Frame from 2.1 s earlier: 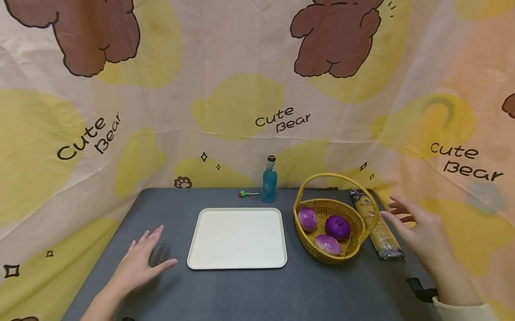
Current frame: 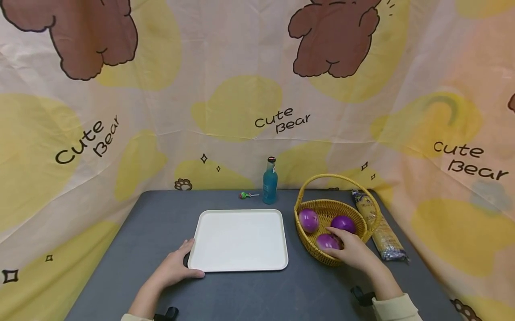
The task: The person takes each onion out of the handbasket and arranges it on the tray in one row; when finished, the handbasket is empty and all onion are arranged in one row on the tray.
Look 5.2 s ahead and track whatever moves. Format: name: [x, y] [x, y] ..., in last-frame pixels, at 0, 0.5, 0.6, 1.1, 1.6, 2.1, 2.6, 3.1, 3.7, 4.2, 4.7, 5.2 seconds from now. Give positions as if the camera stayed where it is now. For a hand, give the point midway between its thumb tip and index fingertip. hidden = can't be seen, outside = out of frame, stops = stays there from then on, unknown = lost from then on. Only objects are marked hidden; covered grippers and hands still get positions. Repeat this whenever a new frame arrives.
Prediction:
purple and white onion: [328, 243] [329, 242] [329, 241] [329, 232] [320, 230] [307, 225] [295, 225] [286, 224] [275, 224] [269, 225] [261, 226] [255, 225]
right hand: [321, 240] [322, 241] [323, 240] [324, 231] [316, 229] [304, 225] [291, 225] [282, 224] [271, 224] [265, 225] [256, 226] [250, 225]

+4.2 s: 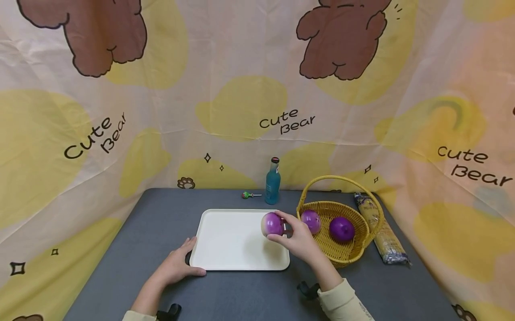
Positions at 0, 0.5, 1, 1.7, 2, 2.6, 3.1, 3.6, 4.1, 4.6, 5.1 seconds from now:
purple and white onion: [273, 225] [264, 226] [258, 224] [248, 224] [245, 224] [234, 224] [227, 224] [221, 227] [218, 229] [217, 231] [214, 235]
right hand: [268, 224] [259, 225] [253, 224] [243, 223] [240, 223] [229, 223] [222, 222] [215, 225] [212, 228] stops

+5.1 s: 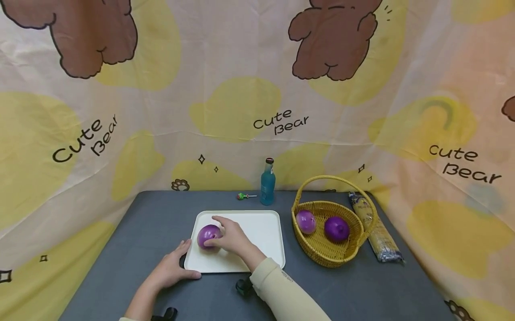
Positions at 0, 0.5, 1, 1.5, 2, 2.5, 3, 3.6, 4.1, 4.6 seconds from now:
right hand: [205, 230] [211, 227] [222, 220] [235, 215] [251, 212] [266, 212] [283, 211] [301, 210] [314, 212] [326, 213]

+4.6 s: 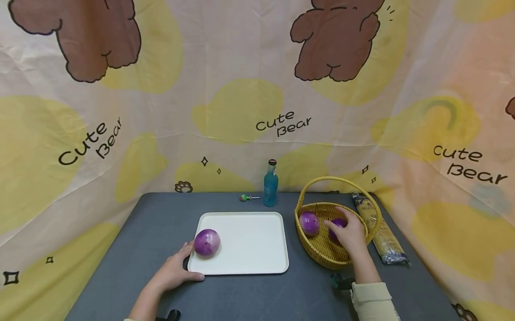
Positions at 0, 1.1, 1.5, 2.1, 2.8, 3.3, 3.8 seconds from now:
dark purple onion: [339, 229] [337, 229] [337, 224] [329, 218] [310, 217] [296, 219] [284, 223]
right hand: [329, 214] [334, 226] [333, 223] [325, 213] [305, 215] [290, 217] [278, 220]

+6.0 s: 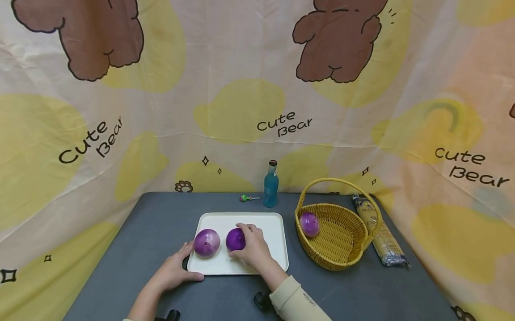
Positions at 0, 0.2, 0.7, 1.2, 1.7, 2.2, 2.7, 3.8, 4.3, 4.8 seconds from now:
right hand: [229, 239] [229, 240] [229, 240] [231, 236] [237, 229] [247, 223] [268, 216] [308, 212] [308, 218] [306, 219]

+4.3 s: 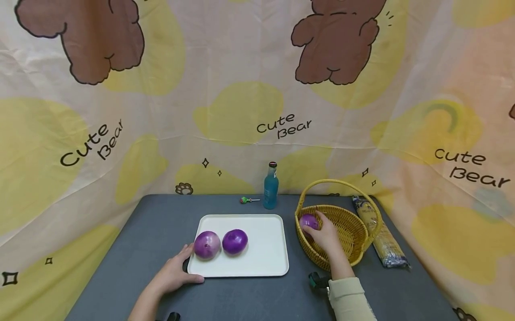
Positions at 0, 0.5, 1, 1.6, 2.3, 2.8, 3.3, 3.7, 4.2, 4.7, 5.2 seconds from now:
light purple onion: [309, 224] [310, 224] [312, 222] [314, 218] [304, 216] [291, 219] [276, 224] [270, 231] [267, 237] stops
right hand: [308, 219] [307, 221] [310, 218] [312, 214] [301, 214] [287, 218] [272, 223] [264, 229] [261, 235] stops

